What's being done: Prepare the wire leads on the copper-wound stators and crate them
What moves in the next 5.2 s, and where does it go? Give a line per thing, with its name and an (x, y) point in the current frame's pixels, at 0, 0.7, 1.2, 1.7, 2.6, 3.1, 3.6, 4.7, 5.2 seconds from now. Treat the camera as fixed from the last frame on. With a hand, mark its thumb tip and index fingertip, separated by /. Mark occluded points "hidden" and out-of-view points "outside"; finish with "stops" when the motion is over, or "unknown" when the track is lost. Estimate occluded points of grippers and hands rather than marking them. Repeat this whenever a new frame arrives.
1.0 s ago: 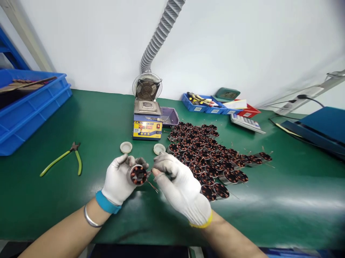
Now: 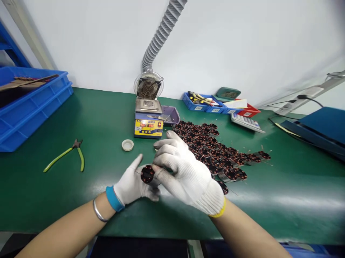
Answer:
copper-wound stator: (147, 174) (152, 171) (149, 181) (156, 193) (145, 168) (153, 173) (151, 176) (160, 188) (173, 142)
right hand: (156, 167)/(157, 174) (163, 161)/(162, 167) (159, 178)/(159, 181) (159, 176)/(163, 183) (171, 164)/(170, 164) (176, 162)/(173, 165) (151, 187)/(156, 169) (165, 196)/(155, 176) (170, 139)/(170, 141)

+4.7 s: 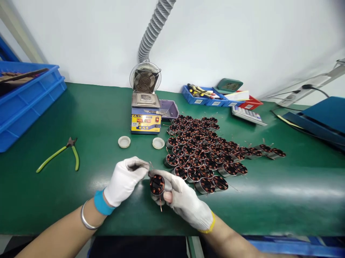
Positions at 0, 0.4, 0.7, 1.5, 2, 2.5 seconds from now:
copper-wound stator: (157, 186) (170, 138) (164, 138) (150, 134) (157, 131) (161, 111)
small white round cap: (158, 143) (158, 143) (158, 143) (146, 142) stops
left hand: (147, 165)/(147, 166) (156, 176)/(157, 172) (153, 175)/(155, 170) (154, 178)/(156, 173) (155, 179)/(157, 174) (156, 183)/(158, 179)
right hand: (162, 195)/(152, 174) (168, 134)/(168, 137) (160, 136)/(163, 140) (146, 131)/(148, 137) (154, 138)/(156, 127) (157, 118)/(161, 105)

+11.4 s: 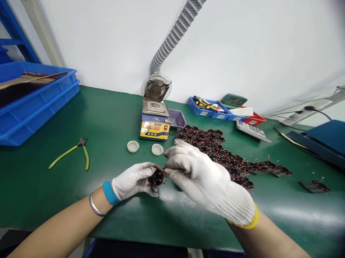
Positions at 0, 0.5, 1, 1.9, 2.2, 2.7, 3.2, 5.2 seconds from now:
copper-wound stator: (156, 176) (162, 177) (169, 145) (167, 139) (162, 139) (163, 128) (161, 100) outside
left hand: (156, 169)/(161, 173) (152, 158)/(156, 172) (160, 179)/(154, 184) (159, 181)/(156, 185) (157, 181)/(155, 185) (159, 179)/(157, 182) (160, 175)/(160, 177) (164, 184)/(160, 184)
right hand: (171, 166)/(169, 171) (167, 186)/(158, 165) (169, 151)/(167, 141) (164, 143)/(165, 136) (159, 148)/(161, 139) (159, 134)/(158, 127) (161, 106)/(160, 102) outside

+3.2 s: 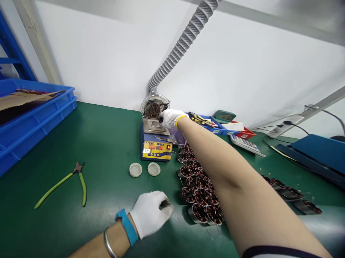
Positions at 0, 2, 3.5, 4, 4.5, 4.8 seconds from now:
copper-wound stator: (162, 119) outside hidden hidden hidden hidden
copper-wound stator: hidden hidden (176, 244) (169, 239) (168, 241) (158, 220)
left hand: (169, 207)/(168, 208) (175, 220)/(169, 217) (177, 216)/(172, 236) (167, 207)/(170, 226) (168, 209)/(176, 230) (159, 194)/(167, 212)
right hand: (163, 125)/(161, 121) outside (185, 227)/(180, 229) (182, 234)/(180, 236) (184, 223)/(184, 231) (186, 219)/(181, 207)

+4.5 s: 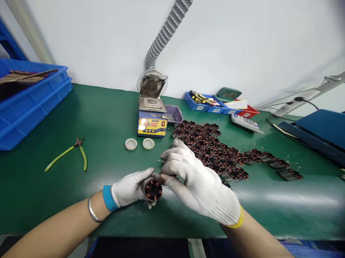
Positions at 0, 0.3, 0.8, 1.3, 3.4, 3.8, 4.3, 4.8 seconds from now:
copper-wound stator: (153, 189) (146, 176) (156, 188) (149, 178) (149, 191) (152, 177) (142, 166) (155, 163)
left hand: (154, 167)/(160, 183) (147, 157)/(155, 172) (154, 171)/(158, 185) (148, 162)/(156, 168) (154, 166)/(156, 173) (148, 159)/(160, 178) (153, 172)/(140, 151) (157, 174)/(140, 147)
right hand: (164, 173)/(164, 179) (168, 174)/(166, 166) (165, 177)/(162, 176) (155, 180)/(154, 178) (157, 174)/(153, 177) (161, 169)/(159, 173) (154, 174)/(156, 159) (156, 170)/(156, 153)

